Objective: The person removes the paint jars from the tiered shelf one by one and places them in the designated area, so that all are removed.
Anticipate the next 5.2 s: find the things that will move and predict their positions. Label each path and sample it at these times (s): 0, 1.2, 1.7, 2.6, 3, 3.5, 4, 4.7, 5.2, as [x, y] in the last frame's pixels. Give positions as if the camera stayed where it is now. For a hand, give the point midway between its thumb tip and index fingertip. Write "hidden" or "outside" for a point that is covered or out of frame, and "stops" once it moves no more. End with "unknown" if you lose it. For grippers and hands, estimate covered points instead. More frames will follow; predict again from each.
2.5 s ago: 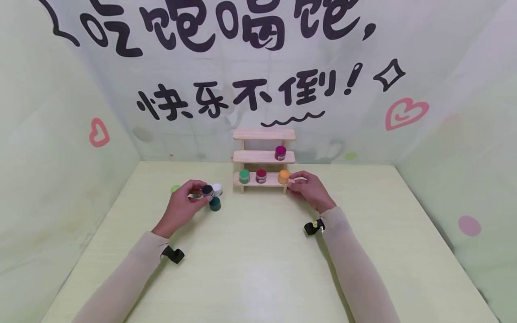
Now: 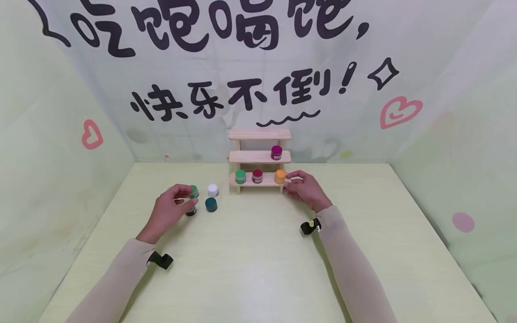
magenta paint jar: [276, 153] [276, 153] [276, 153] [275, 152] [272, 156] [265, 163] [255, 174] [222, 181] [194, 188]
left hand: [194, 195] [246, 160] [266, 154] [279, 152] [276, 156] [268, 163] [258, 175] [226, 181] [197, 188]

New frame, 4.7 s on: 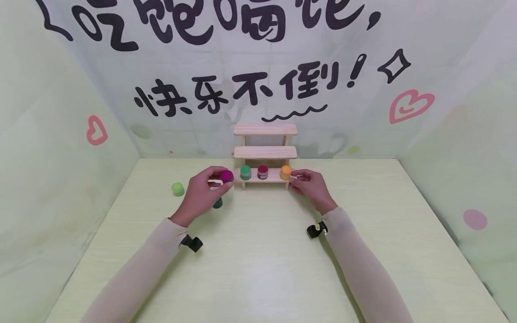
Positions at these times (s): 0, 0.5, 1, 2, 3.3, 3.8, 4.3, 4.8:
magenta paint jar: [227, 178] [199, 185] [179, 193] [174, 206] stops
left hand: [231, 178] [202, 185] [180, 192] [175, 205] [179, 189] [201, 185] [220, 177] [237, 171]

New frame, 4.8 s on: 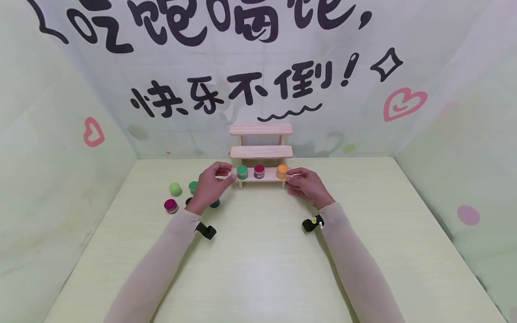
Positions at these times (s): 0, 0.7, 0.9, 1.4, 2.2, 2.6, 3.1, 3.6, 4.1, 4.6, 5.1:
green paint jar: [242, 171] [242, 171] [242, 172] [237, 175] [221, 194] [211, 207] [209, 217] [210, 218] stops
left hand: [234, 171] [245, 169] [244, 170] [240, 173] [224, 193] [213, 206] [210, 217] [211, 218] [212, 217] [215, 205] [230, 191]

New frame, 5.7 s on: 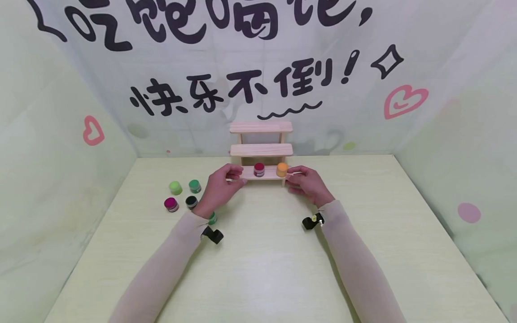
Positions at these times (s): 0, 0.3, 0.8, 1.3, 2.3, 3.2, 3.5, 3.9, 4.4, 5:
red paint jar: [259, 169] [259, 169] [259, 169] [259, 169] [252, 178] [232, 194] [221, 201] [202, 209] [192, 214] [186, 218]
left hand: [245, 175] [252, 170] [259, 166] [261, 168] [254, 176] [235, 193] [224, 201] [206, 207] [195, 213] [189, 217]

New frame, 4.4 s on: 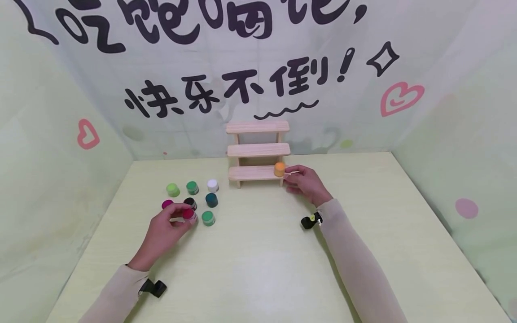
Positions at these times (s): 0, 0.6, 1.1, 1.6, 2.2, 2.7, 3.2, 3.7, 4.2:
left hand: [192, 215] [187, 219] [186, 219] [188, 210] [207, 193] [225, 181] [245, 174] [266, 169] [279, 166]

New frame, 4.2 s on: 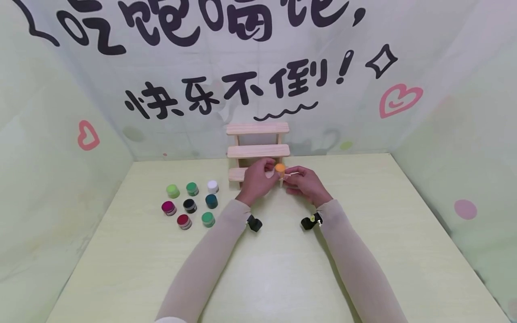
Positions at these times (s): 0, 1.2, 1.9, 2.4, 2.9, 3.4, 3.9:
orange paint jar: [279, 170] [266, 175] [253, 179] [236, 184] [209, 193] [180, 206] [160, 216]
left hand: [279, 168] [269, 175] [256, 179] [240, 184] [212, 193] [181, 205] [161, 216]

